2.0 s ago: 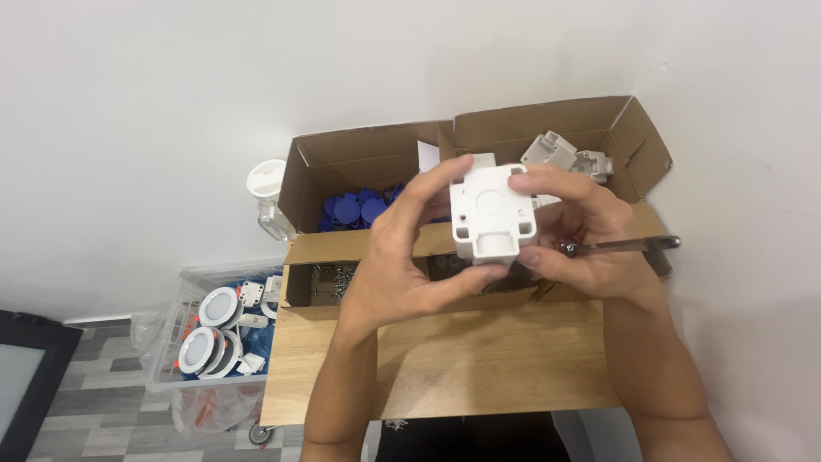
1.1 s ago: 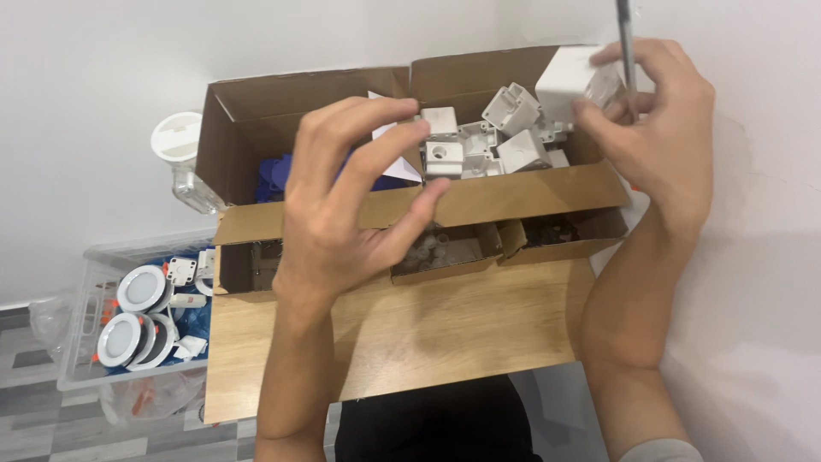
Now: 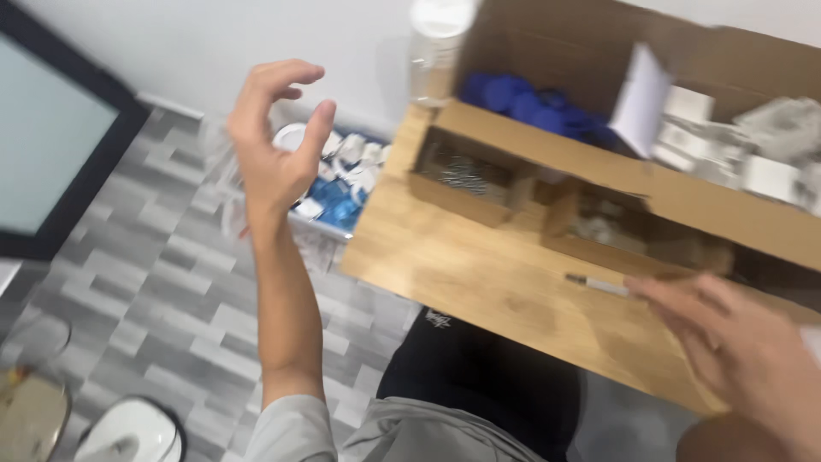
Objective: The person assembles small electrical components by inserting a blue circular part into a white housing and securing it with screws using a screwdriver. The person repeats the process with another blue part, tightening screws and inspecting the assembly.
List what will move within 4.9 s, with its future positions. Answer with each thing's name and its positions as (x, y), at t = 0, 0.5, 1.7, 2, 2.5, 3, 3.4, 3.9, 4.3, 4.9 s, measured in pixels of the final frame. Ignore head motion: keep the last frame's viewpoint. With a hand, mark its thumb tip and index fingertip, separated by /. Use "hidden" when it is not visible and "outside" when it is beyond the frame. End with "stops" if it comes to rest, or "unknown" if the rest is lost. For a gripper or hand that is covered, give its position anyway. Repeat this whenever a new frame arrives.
orange-handled screwdriver: (622, 290) (652, 379) (695, 412) (544, 338) stops
white housing with blue cap: hidden hidden (356, 201) (379, 264) (469, 324) (452, 344) stops
small white plastic plug: hidden hidden hidden hidden (464, 307) (452, 321) (442, 333) stops
left hand: (325, 99)/(317, 76) (399, 159)/(380, 145) (377, 217)/(333, 193) (409, 288)/(369, 238) (480, 366)/(457, 325) (453, 342)/(456, 327) (469, 360)/(448, 329) (449, 352)/(434, 336) (449, 353)/(433, 351) (458, 363)/(456, 326)
right hand: (659, 320)/(635, 282) (673, 367)/(649, 359) (666, 377)/(681, 367) (626, 347)/(631, 338) (460, 341)/(475, 297) (450, 361)/(451, 320) stops

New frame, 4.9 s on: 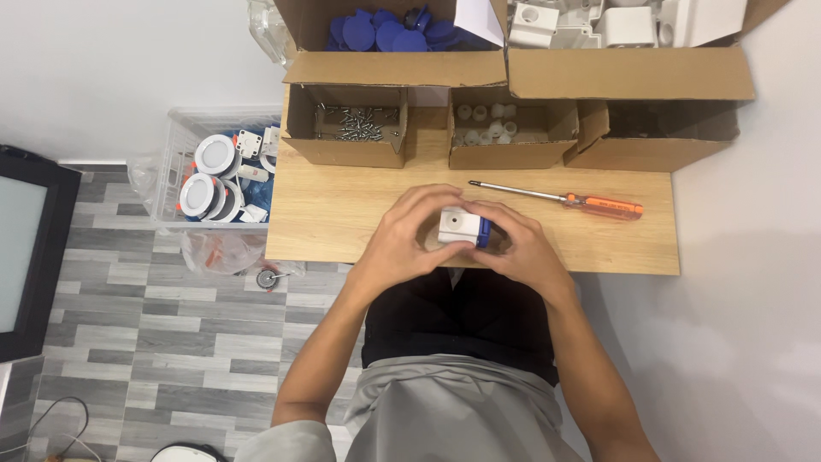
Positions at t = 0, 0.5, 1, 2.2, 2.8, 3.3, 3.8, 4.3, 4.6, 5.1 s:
orange-handled screwdriver: (559, 198) (559, 198) (559, 198) (559, 198) (600, 221) (571, 255) (568, 260) (567, 262) (561, 258) (565, 255)
small white plastic plug: (453, 219) (450, 211) (448, 168) hidden hidden hidden hidden hidden hidden hidden
left hand: (467, 244)/(467, 203) (464, 219)/(460, 205) (456, 176)/(457, 155) (486, 241)/(485, 209) (474, 244)/(477, 217) stops
right hand: (463, 253)/(465, 207) (462, 252)/(464, 207) (461, 253)/(463, 206) (562, 223)/(581, 186) (652, 245)/(662, 235) (632, 277)/(634, 269) (627, 268)/(610, 278) (610, 296)/(620, 279) (626, 266)/(607, 256) (611, 290)/(619, 269)

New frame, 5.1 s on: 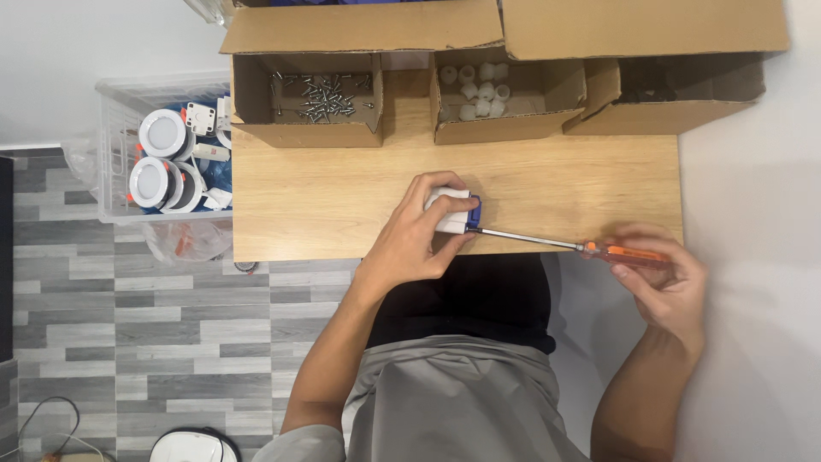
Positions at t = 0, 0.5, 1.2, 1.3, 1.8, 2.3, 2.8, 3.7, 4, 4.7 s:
orange-handled screwdriver: (577, 246) (578, 245) (577, 250) (577, 252) (577, 249) (583, 251) (581, 250) (579, 249) (581, 251) (607, 249)
right hand: (616, 269)/(626, 246) (616, 267)/(631, 249) (631, 261)/(612, 235) (634, 243)/(613, 256) (634, 250)/(613, 235) (618, 276)/(638, 257) (622, 266)/(630, 254) (636, 245)/(617, 243) (625, 264)/(631, 252) (651, 273)/(666, 266)

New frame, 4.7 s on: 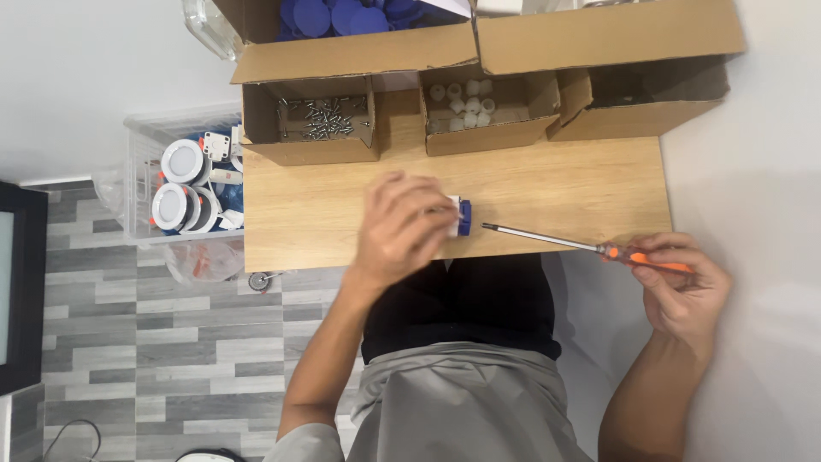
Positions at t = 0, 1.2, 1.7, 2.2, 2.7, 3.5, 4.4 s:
orange-handled screwdriver: (595, 248) (596, 241) (574, 240) (566, 239) (563, 244) stops
left hand: (455, 220)/(452, 216) (471, 236)/(460, 205) stops
right hand: (639, 269)/(652, 261) (667, 258)/(661, 248) (637, 252)/(634, 244) (625, 241)/(616, 238) (603, 266)/(614, 252) (605, 263)/(609, 241) (606, 257)/(609, 248)

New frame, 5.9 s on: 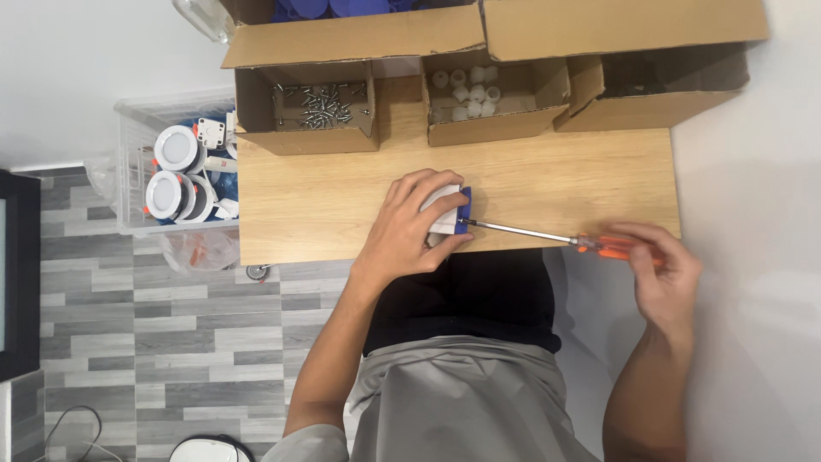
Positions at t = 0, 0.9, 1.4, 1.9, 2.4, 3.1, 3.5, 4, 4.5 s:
orange-handled screwdriver: (570, 240) (572, 238) (576, 242) (595, 237) (606, 230) (588, 235) (573, 241) (573, 243) (566, 249)
left hand: (471, 235)/(465, 203) (457, 225)/(460, 204) (460, 222)/(459, 206) (454, 207)/(449, 203) (336, 110)/(323, 123) (470, 224)/(460, 193) (467, 224)/(460, 213) (462, 222)/(466, 211) (460, 224)/(469, 211)
right hand: (633, 239)/(613, 230) (612, 254)/(628, 240) (618, 255)/(626, 246) (643, 255)/(655, 251) (646, 262)/(668, 247) (653, 252)/(652, 243) (638, 254)/(637, 244) (637, 255)/(634, 244) (613, 251)/(599, 251)

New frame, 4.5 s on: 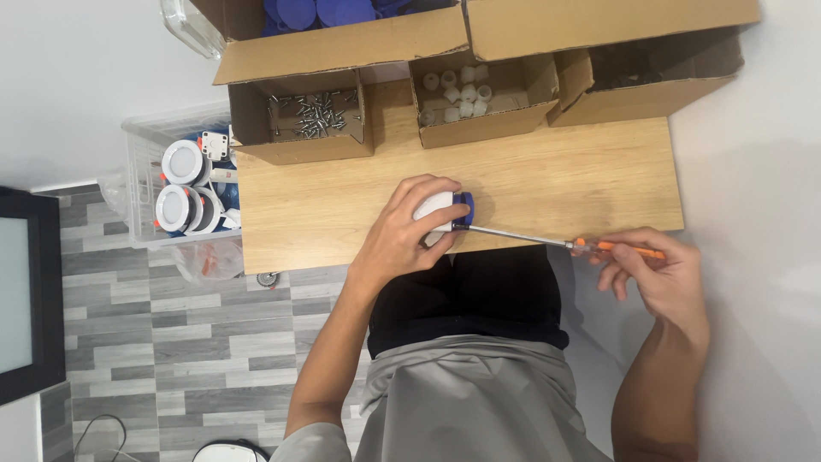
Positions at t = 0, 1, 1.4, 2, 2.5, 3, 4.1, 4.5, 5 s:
right hand: (615, 244)/(601, 244) (610, 252)/(613, 239) (616, 248)/(610, 224) (612, 251)/(604, 229) (605, 253)/(618, 240) (614, 252)/(622, 240) (621, 238)/(609, 231) (625, 243)/(612, 223) (611, 255)/(626, 234)

